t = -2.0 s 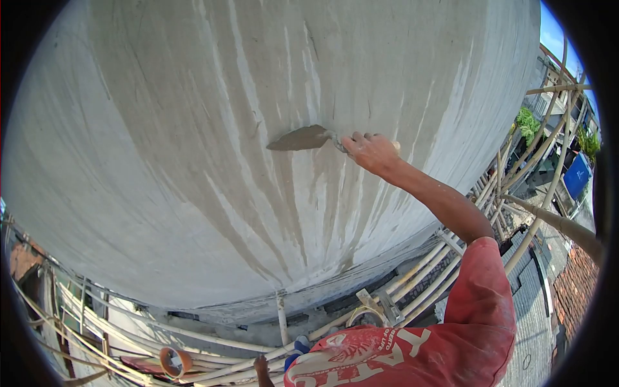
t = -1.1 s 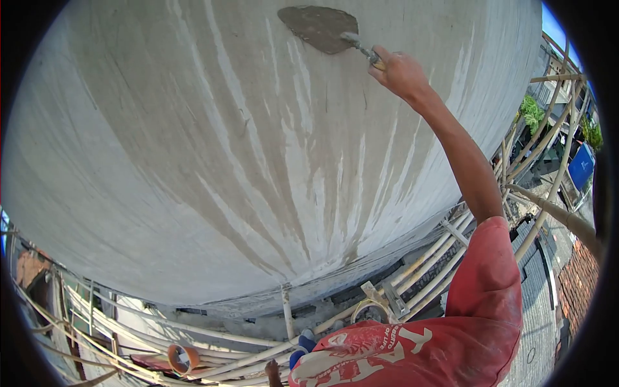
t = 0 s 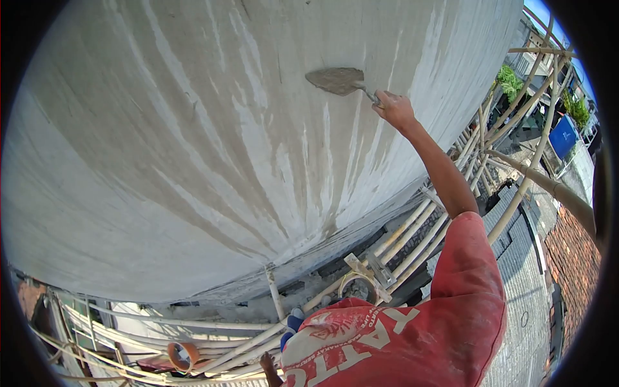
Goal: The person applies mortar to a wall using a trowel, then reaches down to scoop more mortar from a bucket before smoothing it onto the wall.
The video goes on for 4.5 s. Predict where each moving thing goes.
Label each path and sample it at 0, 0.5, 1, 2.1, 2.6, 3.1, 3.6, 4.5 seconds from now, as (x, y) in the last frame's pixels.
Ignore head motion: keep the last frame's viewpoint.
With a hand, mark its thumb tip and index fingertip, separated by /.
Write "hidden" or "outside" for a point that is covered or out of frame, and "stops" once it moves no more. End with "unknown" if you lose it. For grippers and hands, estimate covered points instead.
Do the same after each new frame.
pointed steel trowel with wooden handle: (343, 82) (337, 141) (300, 133) (199, 176) (193, 185) (141, 145) (74, 119) (361, 283)
left hand: (263, 348)/(265, 348) (256, 342)/(255, 340) (277, 360)/(277, 361) (266, 354)/(267, 354) (274, 363)/(277, 365) (261, 357)/(261, 358) (251, 355)/(256, 355) (191, 280)/(180, 271)
right hand: (374, 105)/(380, 98) (366, 151)/(368, 145) (317, 168)/(324, 164) (230, 204)/(234, 195) (220, 214)/(224, 206) (164, 187)/(173, 177) (97, 156)/(110, 142) (359, 296)/(368, 294)

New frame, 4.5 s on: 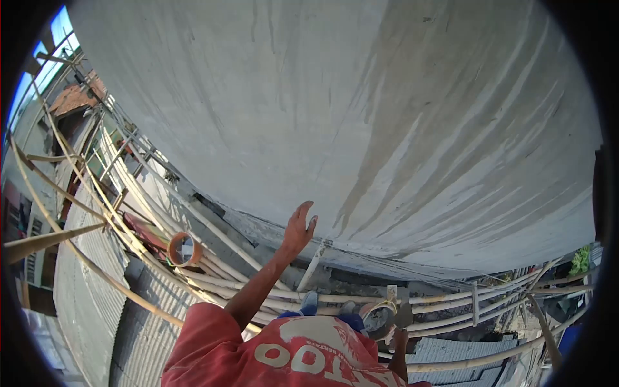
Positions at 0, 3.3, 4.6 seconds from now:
pointed steel trowel with wooden handle: (403, 316) (417, 323) hidden
left hand: (314, 218)/(311, 202) (454, 127)/(444, 94) (392, 69)/(385, 52)
right hand: (394, 326)/(399, 329) (406, 335)/(408, 334) unknown

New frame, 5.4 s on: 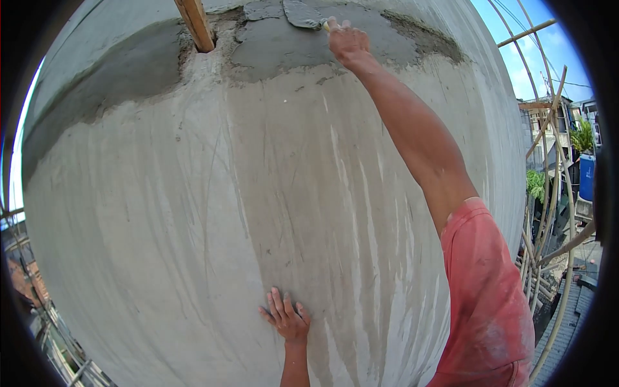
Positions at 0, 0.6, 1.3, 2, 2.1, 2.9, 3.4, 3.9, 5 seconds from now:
pointed steel trowel with wooden handle: (306, 16) (304, 16) (324, 15) (321, 17) (341, 19) (323, 25) (299, 20) (350, 23) (304, 12)
right hand: (332, 34)/(334, 26) (325, 31)/(332, 25) (345, 35)/(349, 25) (337, 30)/(339, 25) (355, 34)/(358, 29) (347, 46)/(347, 35) (324, 36)/(322, 27) (374, 42)/(375, 37) (325, 24)/(325, 19)

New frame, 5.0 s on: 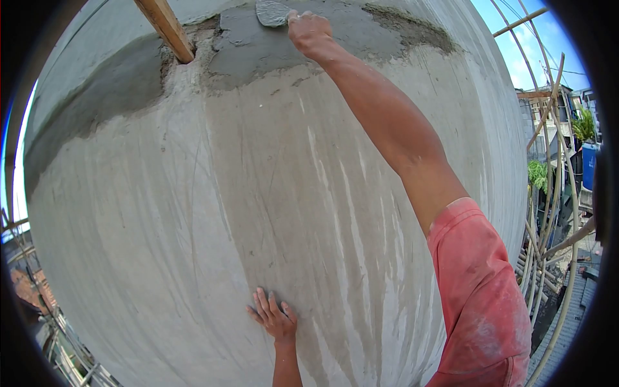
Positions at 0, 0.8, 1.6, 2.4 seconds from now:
pointed steel trowel with wooden handle: (275, 15) (360, 27) (215, 83) (289, 39)
right hand: (296, 24)/(297, 19) (373, 42)/(375, 37) (258, 90)/(254, 75) (320, 61)/(314, 45)

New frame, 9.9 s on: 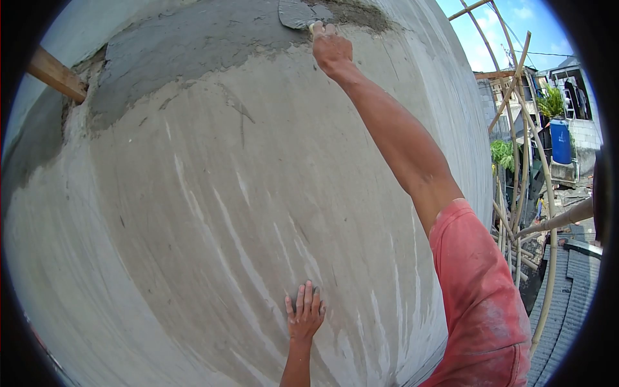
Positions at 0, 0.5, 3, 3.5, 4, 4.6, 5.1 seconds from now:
pointed steel trowel with wooden handle: (297, 15) (318, 29) hidden hidden outside (372, 59) (296, 4)
right hand: (319, 37)/(320, 25) (343, 58)/(345, 47) unknown

